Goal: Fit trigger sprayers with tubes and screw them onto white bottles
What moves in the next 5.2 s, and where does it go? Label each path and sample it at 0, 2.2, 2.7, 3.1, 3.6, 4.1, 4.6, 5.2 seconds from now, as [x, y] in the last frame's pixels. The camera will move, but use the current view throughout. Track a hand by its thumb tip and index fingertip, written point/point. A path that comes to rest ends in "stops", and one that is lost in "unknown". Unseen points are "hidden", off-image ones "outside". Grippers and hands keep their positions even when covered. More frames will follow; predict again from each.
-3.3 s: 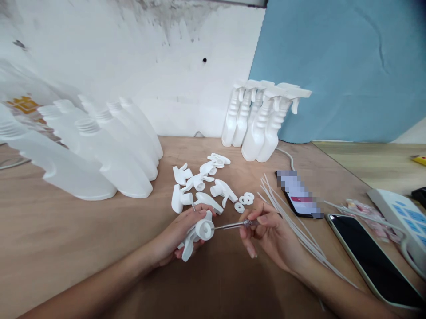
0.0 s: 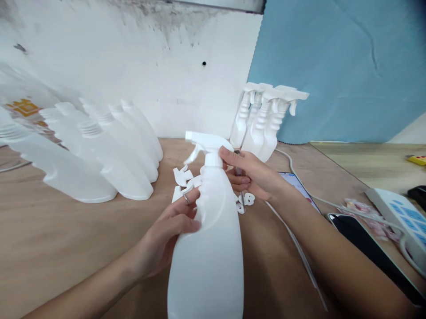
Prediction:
clear-handled screwdriver: [238, 167] [277, 204] [281, 209] [281, 210] [280, 210] [277, 204] [299, 190] [297, 203]
white trigger sprayer: [210, 146] [298, 167] [297, 169] [293, 172] [292, 173] [289, 173] [278, 180] [292, 173]
white plastic bottle: [210, 253] hidden hidden hidden [62, 169] [70, 162] [77, 163] [77, 163]
thin plastic dip tube: hidden [253, 202] [254, 205] [254, 206] [253, 207] [301, 243] [314, 255] [309, 248]
right hand: [283, 150]/[289, 166] [359, 171]/[353, 166] [356, 174]/[349, 171] [353, 175]/[348, 173] [353, 175]/[345, 173] [359, 171]/[343, 173] [349, 179]/[347, 190] [352, 176]/[348, 177]

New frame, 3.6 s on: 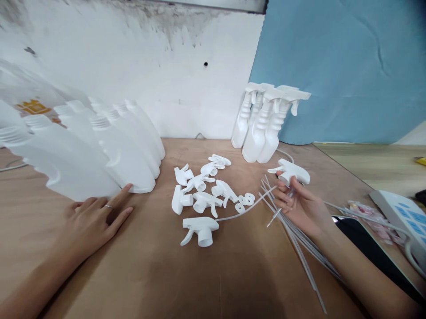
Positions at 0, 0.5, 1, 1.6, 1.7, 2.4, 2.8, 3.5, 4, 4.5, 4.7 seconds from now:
clear-handled screwdriver: [280, 210] [277, 204] [300, 190] [297, 204] [298, 208] [285, 236] [271, 246] [267, 240] [261, 236] [263, 244] [262, 250]
white trigger sprayer: [200, 229] [200, 229] [200, 229] [202, 230] [203, 230] [189, 213] stops
white trigger sprayer: [291, 173] [288, 172] [277, 180] [290, 172] [293, 169] [258, 203] [220, 235] [210, 234] [204, 235] [204, 237] [205, 239]
white plastic bottle: [72, 167] [80, 160] [86, 160] stops
thin plastic dip tube: [253, 206] [300, 244] [313, 256] [308, 248] [306, 244] hidden hidden hidden hidden hidden hidden
left hand: [189, 206]/[188, 184] [194, 195]/[192, 176] [191, 198]/[192, 186] [266, 225]/[272, 206] [269, 234]/[276, 210] [273, 248]/[279, 221] [283, 224]/[289, 221] [272, 219]/[275, 213] [275, 219]/[274, 216] [273, 217]/[275, 221] [276, 221]/[276, 223]
right hand: [354, 176]/[346, 175] [360, 172]/[344, 174] [349, 180]/[348, 192] [353, 177]/[349, 178] [357, 175]/[352, 173] [339, 202]/[322, 221] [315, 211]/[305, 228] [320, 242]/[310, 234] [313, 238]/[307, 233] [313, 244]/[305, 238] [312, 248]/[303, 242]

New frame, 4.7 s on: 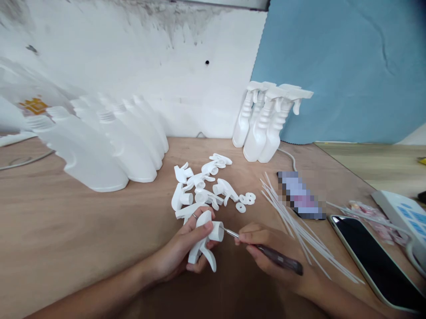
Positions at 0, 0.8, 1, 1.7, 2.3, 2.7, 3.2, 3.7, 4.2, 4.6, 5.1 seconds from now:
clear-handled screwdriver: [263, 249] [256, 233] [256, 229] [260, 244] [276, 209] [282, 209] [273, 210] [272, 206] [284, 155] [278, 127] [261, 163]
white trigger sprayer: [206, 237] [204, 239] [202, 233] [212, 227] [212, 198] [225, 192] [234, 216] stops
white trigger sprayer: [274, 94] [274, 94] [274, 94] [274, 94] [274, 94] [274, 94] [274, 94] [274, 94] [274, 94] [268, 90] [208, 102]
white plastic bottle: [256, 137] [256, 137] [256, 137] [256, 137] [256, 137] [256, 137] [256, 137] [256, 137] [256, 137] [256, 143] [207, 226]
left hand: [277, 220]/[276, 222] [274, 218]/[279, 224] [268, 210]/[274, 245] [262, 239]/[282, 232] [267, 211]/[289, 208] [269, 212]/[292, 208] [278, 235]/[299, 227] [280, 242]/[299, 238] [282, 247]/[299, 244] [282, 248]/[299, 244] [301, 203]/[269, 141]
right hand: [313, 247]/[304, 241] [318, 231]/[308, 234] [322, 231]/[310, 228] [315, 243]/[304, 231] [328, 202]/[322, 206] [334, 201]/[328, 206] [326, 202]/[322, 211] [325, 201]/[320, 204] [343, 139]/[336, 139] [351, 102]/[339, 103] [321, 111]/[275, 125]

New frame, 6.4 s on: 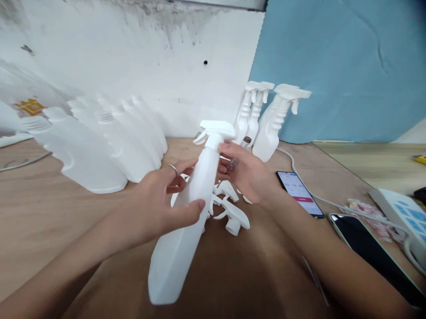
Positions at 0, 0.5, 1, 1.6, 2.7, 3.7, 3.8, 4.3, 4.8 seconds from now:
clear-handled screwdriver: [238, 154] [231, 152] [338, 109] [316, 115] [285, 161] [266, 211] [269, 205] [280, 240] [278, 247]
white trigger sprayer: [216, 133] [217, 138] [361, 64] [294, 97] [271, 155] [224, 242] [217, 243] [220, 244] [219, 249]
white plastic bottle: [184, 230] [177, 229] [129, 168] [131, 162] [123, 159] stops
thin plastic dip tube: hidden hidden [289, 151] [312, 198] [298, 229] hidden hidden hidden hidden
right hand: [282, 147]/[290, 157] [282, 144]/[281, 152] [420, 80]/[424, 79] [364, 101]/[360, 114] [337, 159]/[337, 158] [335, 188]/[319, 205] [343, 181]/[326, 199] [328, 242]/[322, 237] [326, 254]/[321, 258]

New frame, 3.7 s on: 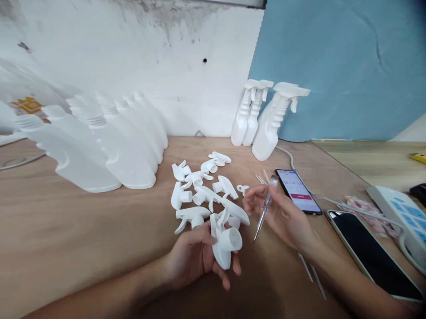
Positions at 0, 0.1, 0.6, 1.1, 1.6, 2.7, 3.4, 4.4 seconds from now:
clear-handled screwdriver: [266, 208] [269, 203] [280, 236] [278, 243] [260, 227] [255, 227] [278, 187] [307, 120]
white trigger sprayer: [224, 239] [218, 240] [221, 241] [220, 246] [214, 248] [215, 252] [230, 239] hidden
white trigger sprayer: [291, 92] [291, 92] [291, 92] [291, 92] [291, 92] [291, 92] [291, 92] [276, 88]
white plastic bottle: [268, 134] [268, 134] [268, 134] [268, 134] [268, 134] [268, 134] [268, 134] [286, 154]
small white washer: hidden hidden hidden hidden [216, 245] [218, 247] [243, 182] [243, 182]
left hand: [283, 239]/[295, 232] [278, 220]/[291, 228] [285, 220]/[289, 234] [288, 223]/[288, 239] [285, 227]/[284, 254] [288, 234]/[292, 256] [301, 248]/[302, 230] [272, 187]/[271, 166]
right hand: [333, 185]/[318, 202] [342, 179]/[325, 197] [327, 238]/[321, 233] [326, 249]/[320, 254] [324, 226]/[318, 232] [316, 225]/[312, 230] [331, 181]/[328, 185] [388, 92]/[364, 90]

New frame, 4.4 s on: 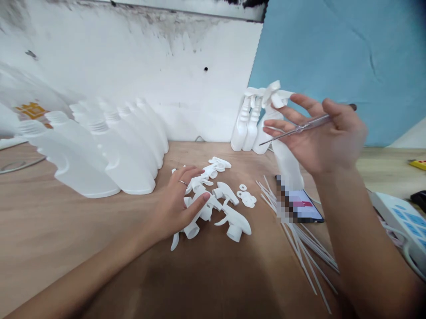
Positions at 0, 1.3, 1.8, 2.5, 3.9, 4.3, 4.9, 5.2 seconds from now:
clear-handled screwdriver: [308, 126] [259, 155] [244, 154] [237, 163] [287, 165] [280, 168] [286, 163] [266, 221]
white trigger sprayer: [277, 95] [233, 140] [229, 141] [232, 140] [269, 153] [269, 161] [258, 147] [239, 200]
white plastic bottle: [286, 159] [209, 219] [189, 238] [179, 243] hidden hidden [68, 175] [68, 175]
thin plastic dip tube: hidden hidden hidden [225, 161] [292, 213] [295, 221] hidden hidden
left hand: [272, 192]/[271, 170] [296, 226]/[272, 167] [285, 205]/[271, 177] [267, 206]/[274, 171] unknown
right hand: [387, 100]/[364, 97] [290, 146]/[303, 162] [289, 147]/[292, 158] [301, 145]/[298, 147] [332, 160]/[339, 156] [332, 166]/[334, 165] [323, 152]/[329, 163] [317, 187]/[309, 214]

